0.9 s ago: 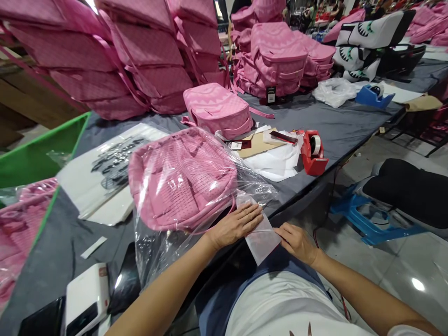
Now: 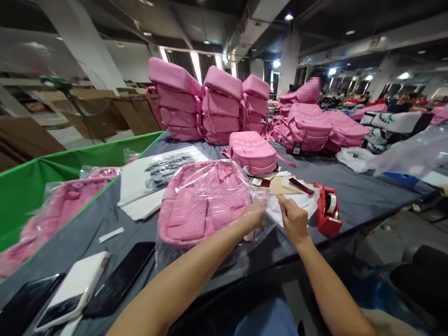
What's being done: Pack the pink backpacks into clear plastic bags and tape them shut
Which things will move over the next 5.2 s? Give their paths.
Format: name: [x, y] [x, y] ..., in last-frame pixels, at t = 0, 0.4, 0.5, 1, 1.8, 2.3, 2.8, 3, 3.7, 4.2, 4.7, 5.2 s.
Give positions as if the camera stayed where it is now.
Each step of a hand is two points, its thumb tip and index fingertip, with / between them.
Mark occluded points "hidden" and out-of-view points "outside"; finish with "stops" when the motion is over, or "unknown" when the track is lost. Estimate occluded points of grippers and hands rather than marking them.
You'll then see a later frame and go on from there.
clear plastic bag: [208, 215] [207, 217] [207, 220] [210, 221] [204, 238] [216, 232] [215, 232] [210, 231] [210, 226] [212, 224] [211, 221] [206, 223]
translucent white paper sheet: [249, 213] [249, 195] [248, 198] hidden hidden hidden hidden hidden hidden hidden hidden hidden
right hand: [279, 203]/[273, 198] [272, 242]/[261, 232] [272, 241]/[268, 230] [285, 257]/[295, 270] [300, 262]/[303, 259] [276, 240]/[286, 249] [275, 242]/[284, 249] [287, 237]/[290, 237] [279, 222]/[280, 229] [283, 222]/[285, 226] [284, 219]/[285, 222] [316, 219]/[319, 222]

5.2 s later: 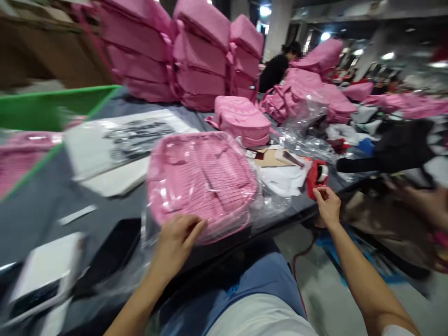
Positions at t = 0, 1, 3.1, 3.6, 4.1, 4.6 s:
right hand: [314, 188]/[315, 191] [316, 193]/[324, 205] [316, 197]/[317, 204] [328, 180]/[331, 188] [311, 193]/[319, 203] [187, 236]/[197, 234]

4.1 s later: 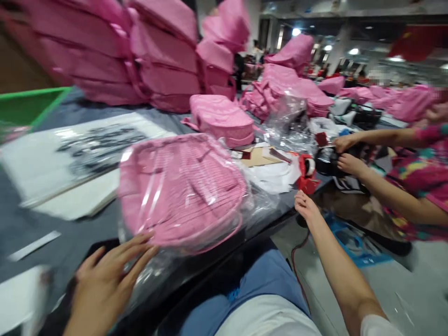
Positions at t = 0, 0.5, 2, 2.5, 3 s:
pink backpack: [183, 189] [183, 189] [198, 184] [198, 185] hidden
clear plastic bag: [188, 201] [188, 199] [208, 198] [203, 192] hidden
left hand: [156, 251]/[158, 248] [161, 238]/[166, 242] [141, 212]/[130, 199] [152, 216]/[151, 198] unknown
right hand: [298, 186]/[307, 195] [176, 246]/[187, 243] [280, 188]/[284, 188] unknown

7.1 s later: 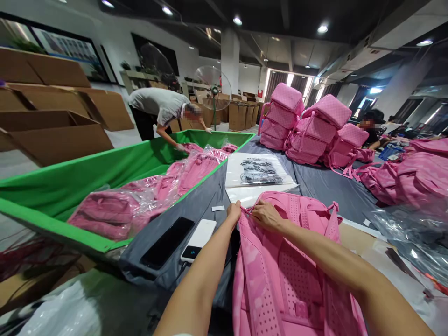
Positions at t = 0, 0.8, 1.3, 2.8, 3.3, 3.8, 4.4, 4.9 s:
pink camouflage backpack: [294, 271] [294, 283] [288, 269] [300, 284] [300, 286] [286, 268] [294, 299] [287, 289]
left hand: [243, 199]/[240, 201] [266, 182]/[262, 183] [311, 213]/[310, 212] [341, 235]/[336, 238] [325, 235]/[333, 242] [307, 279]/[297, 297] [285, 216]/[285, 209] [283, 214]/[280, 213]

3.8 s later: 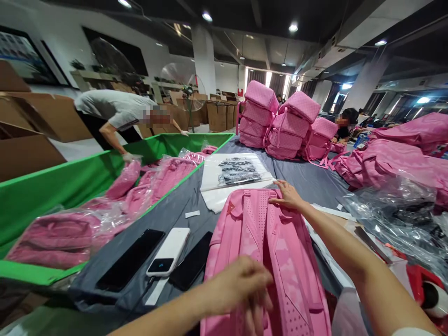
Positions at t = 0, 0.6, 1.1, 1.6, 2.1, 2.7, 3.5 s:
pink camouflage backpack: [265, 261] [268, 291] [264, 286] [270, 272] [268, 262] [263, 246] [269, 242]
left hand: [270, 269]/[263, 289] [260, 211]/[260, 203] [261, 209]/[259, 209] [275, 221]/[270, 207] [275, 218]/[275, 210] [272, 218]/[275, 218] [270, 255]/[277, 242]
right hand: [267, 201]/[270, 186] [280, 215]/[281, 206] [274, 215]/[276, 208] [279, 201]/[276, 198] [286, 203]/[286, 195] [263, 247]/[260, 235] [266, 301]/[263, 298]

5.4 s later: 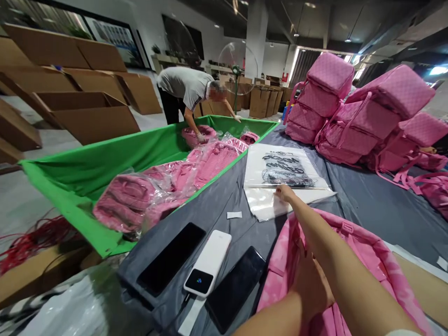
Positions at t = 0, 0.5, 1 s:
clear plastic bag with black print: [286, 170] [290, 170] [308, 203]
right hand: [276, 192]/[277, 193] [303, 185]/[307, 190] [318, 238]/[321, 241]

